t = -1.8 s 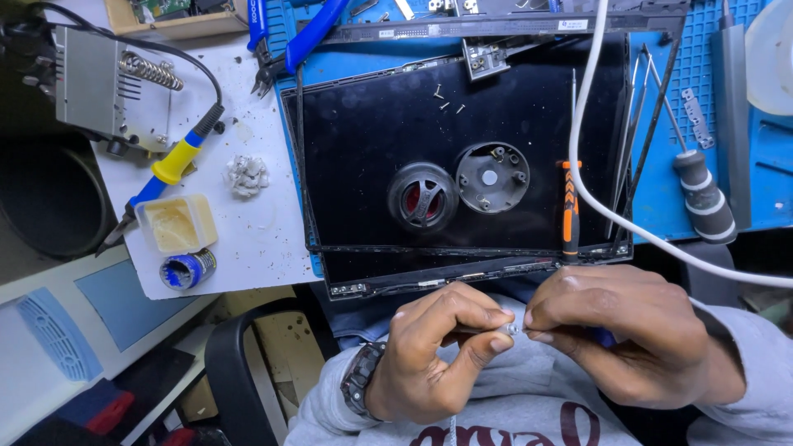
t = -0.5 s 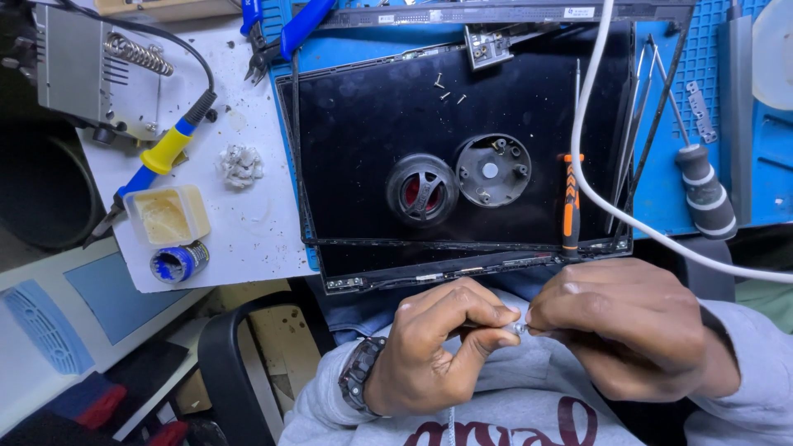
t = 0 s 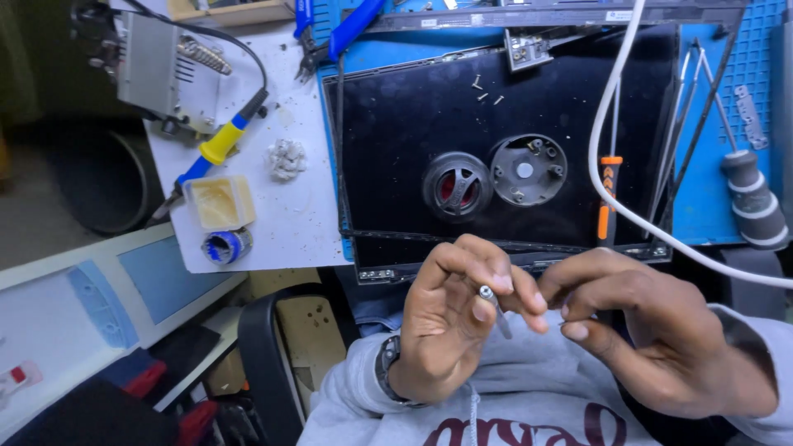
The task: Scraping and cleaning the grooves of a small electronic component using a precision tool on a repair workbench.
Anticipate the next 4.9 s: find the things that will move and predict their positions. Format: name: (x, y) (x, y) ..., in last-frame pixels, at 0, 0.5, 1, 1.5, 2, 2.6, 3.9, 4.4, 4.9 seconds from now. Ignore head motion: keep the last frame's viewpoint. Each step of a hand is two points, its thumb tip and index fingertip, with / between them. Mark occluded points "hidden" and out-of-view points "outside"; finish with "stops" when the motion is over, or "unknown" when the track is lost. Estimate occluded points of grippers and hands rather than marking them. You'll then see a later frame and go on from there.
silver precision craft knife: (496, 311) (549, 320) (542, 326) (534, 340) (529, 337) (539, 331) (543, 337) (568, 338) (569, 341)
left hand: (485, 304)/(494, 286) (530, 324)/(538, 294) (540, 356)/(540, 312) (538, 365)/(515, 334) (537, 374)/(506, 332) (535, 351)/(522, 314) (535, 342)/(535, 324) (562, 343)/(563, 325) (560, 344)/(564, 329)
right hand: (574, 327)/(568, 320) (553, 368)/(556, 373) (547, 368)/(543, 368) (545, 382)/(544, 376) (538, 376)/(535, 371) (548, 371)/(546, 371) (620, 353)/(598, 333) (649, 365)/(602, 334) (643, 367)/(599, 335)

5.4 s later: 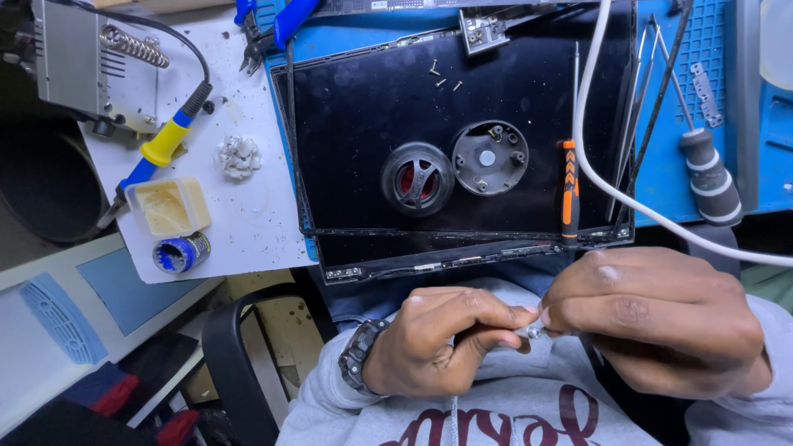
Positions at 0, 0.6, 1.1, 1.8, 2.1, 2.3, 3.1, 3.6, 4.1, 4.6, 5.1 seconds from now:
silver precision craft knife: (530, 331) (526, 326) (528, 314) (519, 323) (514, 314) (519, 313) (519, 318) (516, 317) (509, 311) (514, 312) (514, 316)
left hand: (518, 343)/(523, 319) (510, 332)/(526, 309) (513, 325)/(520, 312) (504, 327)/(514, 312) (500, 322)/(516, 309) (507, 320)/(520, 309) (509, 325)/(520, 316) (504, 323)/(516, 315) (498, 321)/(506, 310) (507, 317)/(513, 309) (507, 320)/(511, 313)
right hand: (593, 320)/(552, 324) (574, 309)/(554, 315) (581, 348)/(543, 309) (543, 339)/(531, 282) (545, 315)/(538, 298) (542, 315)/(541, 304) (539, 313)/(544, 307) (529, 317)/(539, 308) (531, 326)/(528, 289) (532, 320)/(535, 306) (528, 324)/(530, 313)

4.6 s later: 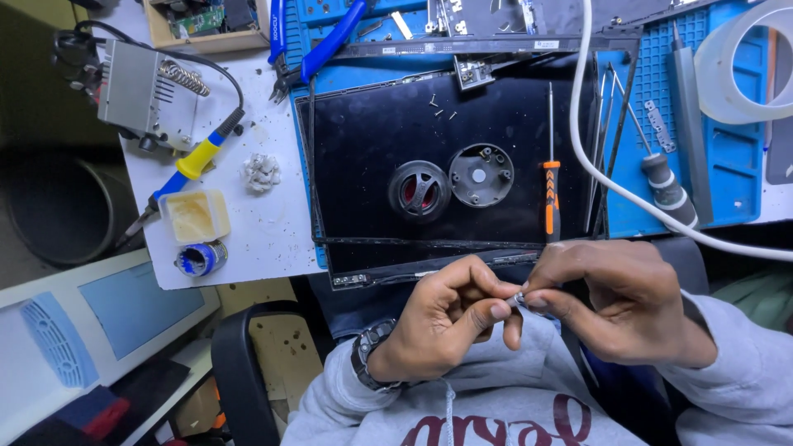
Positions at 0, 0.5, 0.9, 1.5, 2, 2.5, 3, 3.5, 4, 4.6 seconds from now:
silver precision craft knife: (514, 301) (514, 304) (461, 289) (468, 293) (476, 297) (482, 305) (487, 307) (476, 309) (477, 311) (480, 315)
left hand: (508, 306)/(514, 300) (509, 307)/(512, 303) (455, 287)/(477, 265) (449, 309)/(454, 283) (456, 297)/(459, 280) (450, 318)/(461, 264) (462, 330)/(446, 282) (465, 323)/(481, 309) (468, 334)/(466, 291) (473, 330)/(486, 317)
right hand: (531, 301)/(533, 291) (528, 305)/(529, 298) (509, 308)/(498, 302) (478, 326)/(486, 310) (491, 317)/(497, 308) (501, 315)/(491, 312) (502, 306)/(493, 317) (490, 317)/(480, 305) (494, 314)/(472, 306) (491, 325)/(479, 313)

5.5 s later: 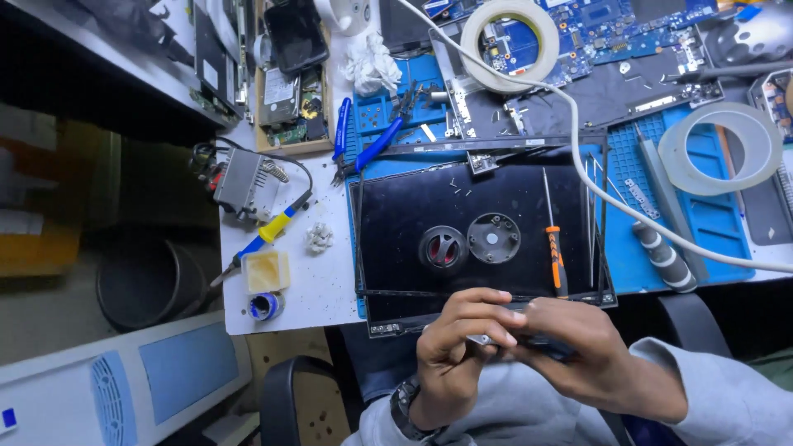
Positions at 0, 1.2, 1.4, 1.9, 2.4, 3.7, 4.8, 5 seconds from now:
silver precision craft knife: (520, 341) (513, 263) (502, 246) (501, 240) (512, 251) (507, 256) (503, 246) (502, 245)
round black mini speaker with red cone: (442, 248) (434, 264) (432, 261) (429, 261) (424, 270) (428, 259) stops
left hand: (499, 338)/(510, 347) (472, 273)/(428, 238) (464, 269)/(426, 237) (460, 268)/(422, 237) (448, 274)/(419, 249) (453, 268)/(423, 242) stops
right hand: (511, 345)/(513, 337) (518, 272)/(489, 255) (518, 259)/(462, 246) (517, 250)/(463, 239) (509, 273)/(461, 251) (483, 268)/(459, 257) (482, 255)/(460, 246) (480, 253)/(460, 243)

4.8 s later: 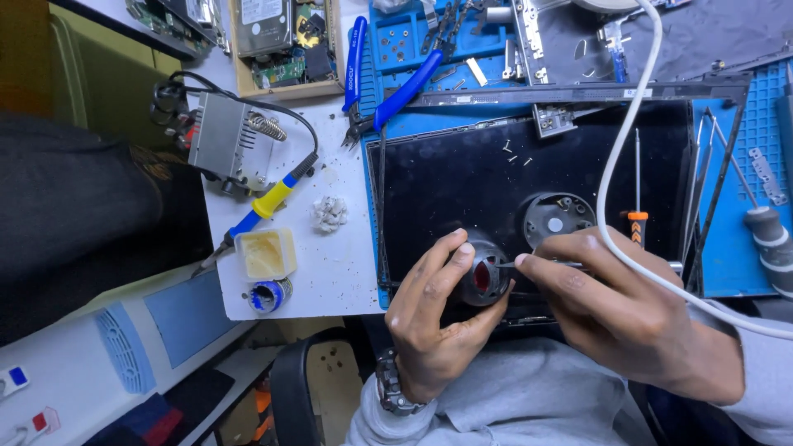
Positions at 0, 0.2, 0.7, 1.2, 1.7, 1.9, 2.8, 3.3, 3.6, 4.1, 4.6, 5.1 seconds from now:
silver precision craft knife: (585, 265) (585, 265) (581, 266) (582, 278) (583, 271) (596, 267) (626, 272) (637, 270) (637, 262) (624, 257) (627, 258) (627, 277)
round black mini speaker with red cone: (480, 274) (479, 273) (478, 274) (478, 274) (478, 275) (481, 275) (487, 265) (493, 266) stops
left hand: (509, 276)/(471, 253) (509, 277)/(471, 252) (508, 276)/(472, 253) (508, 280)/(470, 256) (509, 283)/(470, 257) (509, 281)/(476, 254) (491, 268)/(507, 259) (491, 270)/(515, 263) (491, 271)/(509, 261) (486, 273)/(511, 260) (490, 272)/(514, 261) (486, 274)/(517, 263)
right hand: (550, 271)/(523, 260) (549, 268)/(523, 257) (540, 274)/(527, 272) (540, 281)/(527, 276) (530, 274)/(530, 264) (532, 268)/(536, 262) (556, 273)/(552, 265) (574, 274)/(561, 268) (565, 268)/(565, 262) (564, 268)/(558, 263) (562, 271)/(561, 266) (579, 276)/(563, 280)

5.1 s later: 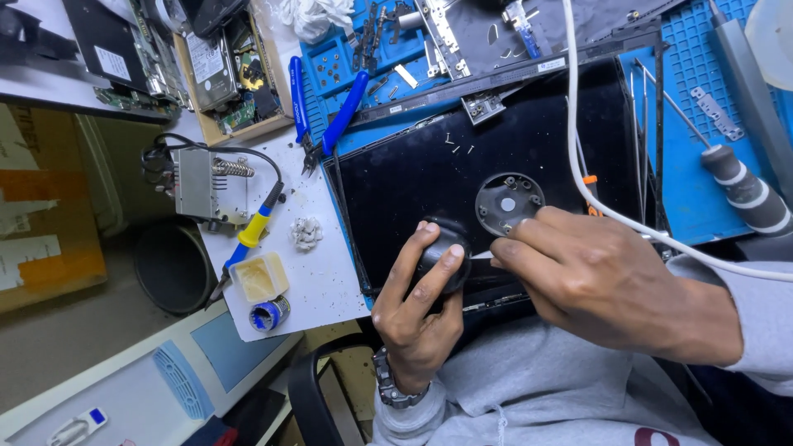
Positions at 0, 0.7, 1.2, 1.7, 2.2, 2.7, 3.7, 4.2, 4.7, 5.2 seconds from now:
silver precision craft knife: (567, 245) (558, 221) (522, 199) (531, 197) (536, 194) (542, 196) (550, 201) (557, 202) stops
left hand: (443, 264)/(456, 251) (466, 278)/(405, 230) (457, 286)/(418, 229) (445, 285)/(409, 223) (438, 283)/(422, 227) (440, 283)/(424, 226) (442, 285)/(429, 227) (445, 287)/(431, 227) (448, 284)/(431, 225) (452, 280)/(429, 222)
right hand: (522, 252)/(508, 258) (492, 240)/(496, 229) (488, 224)/(471, 232) (480, 214)/(476, 238) (479, 212)/(479, 233) (483, 219)/(484, 234) (487, 220)/(488, 230) (515, 227)/(495, 229) (523, 215)/(496, 214) (504, 222)/(498, 226)

